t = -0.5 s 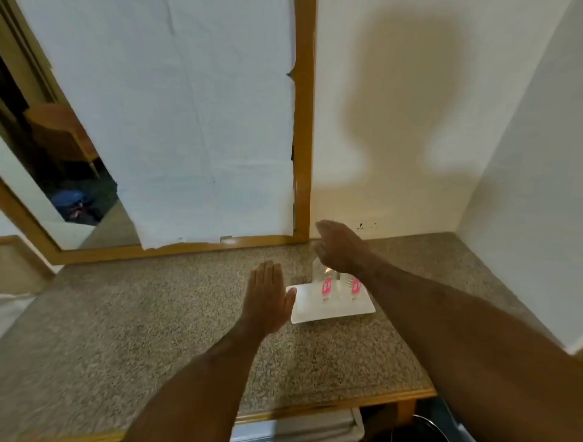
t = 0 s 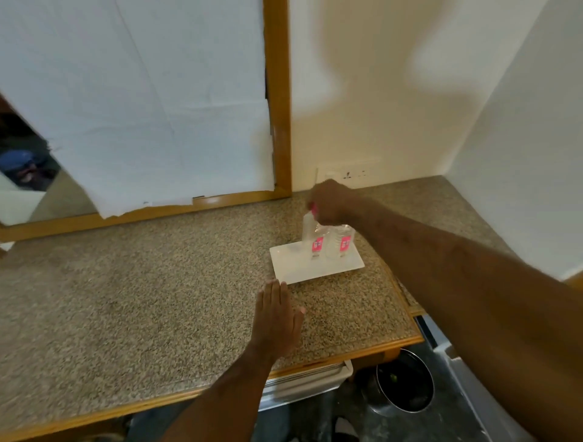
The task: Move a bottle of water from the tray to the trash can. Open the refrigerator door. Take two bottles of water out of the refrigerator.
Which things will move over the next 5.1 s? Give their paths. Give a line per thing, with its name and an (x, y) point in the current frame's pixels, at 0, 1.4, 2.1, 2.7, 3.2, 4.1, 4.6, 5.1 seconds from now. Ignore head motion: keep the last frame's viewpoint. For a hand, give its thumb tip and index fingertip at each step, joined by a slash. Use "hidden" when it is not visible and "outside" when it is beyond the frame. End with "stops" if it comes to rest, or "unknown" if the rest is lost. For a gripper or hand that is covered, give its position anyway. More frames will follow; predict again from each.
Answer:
clear water bottle with pink cap: (314, 235) (397, 380) stops
white mini refrigerator door: (305, 387) (305, 387) (305, 387) (305, 387) (299, 376) (301, 400) outside outside
left hand: (302, 307)/(285, 285) (391, 300)/(378, 277) (249, 433)/(247, 395) (231, 418)/(227, 401) (231, 418)/(227, 402) outside/(231, 441) outside/(250, 434) (295, 423)/(296, 404)
right hand: (322, 211)/(316, 210) (440, 360)/(441, 353) (288, 410)/(293, 386) (261, 401)/(265, 391) (264, 403)/(267, 395) (268, 441)/(274, 425) outside outside

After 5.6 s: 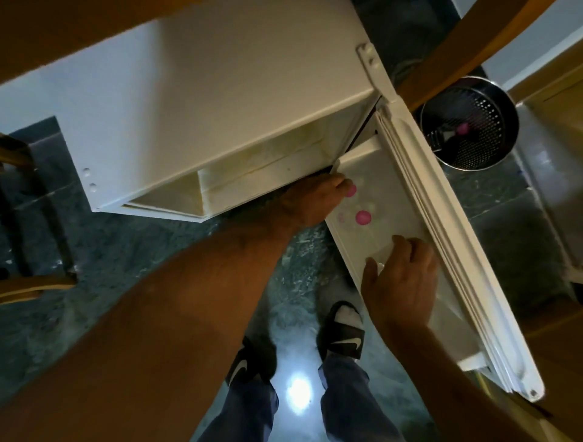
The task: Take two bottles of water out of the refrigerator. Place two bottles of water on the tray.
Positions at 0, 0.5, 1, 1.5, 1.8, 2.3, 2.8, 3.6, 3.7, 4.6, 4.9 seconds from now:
white mini refrigerator door: (428, 251) (428, 251) (428, 251) (428, 251) (428, 251) (369, 275) (270, 195) (131, 300) (131, 300) hidden hidden
clear water bottle with pink cap: (347, 192) (348, 194) (333, 190) hidden outside (566, 212) (321, 256) hidden hidden hidden hidden
clear water bottle with pink cap: (360, 219) (406, 213) (469, 205) (580, 192) outside (456, 305) (388, 272) (341, 262) (469, 351) hidden hidden
left hand: (330, 196)/(348, 182) (338, 201)/(349, 191) (323, 195)/(325, 187) (472, 67)/(468, 26) (503, 138)/(519, 119) (449, 185)/(447, 168) (305, 216)/(295, 209) (129, 251)/(106, 228) unknown
right hand: (370, 262)/(396, 244) (350, 225)/(366, 207) (359, 214)/(366, 204) (562, 196)/outside (582, 264)/outside (465, 307)/(478, 271) (397, 270)/(401, 241) (349, 276)/(340, 194) (455, 281)/(397, 120) unknown

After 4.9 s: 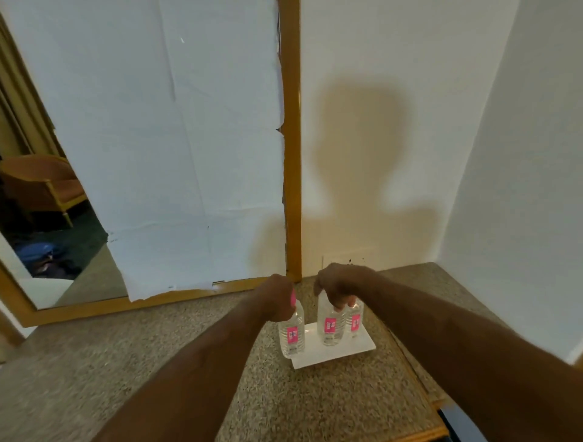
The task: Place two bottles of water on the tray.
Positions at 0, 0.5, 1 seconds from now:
clear water bottle with pink cap: (291, 326) (305, 320) (308, 320)
left hand: (293, 304)/(288, 305) (303, 302)/(301, 301) (308, 300)/(306, 298)

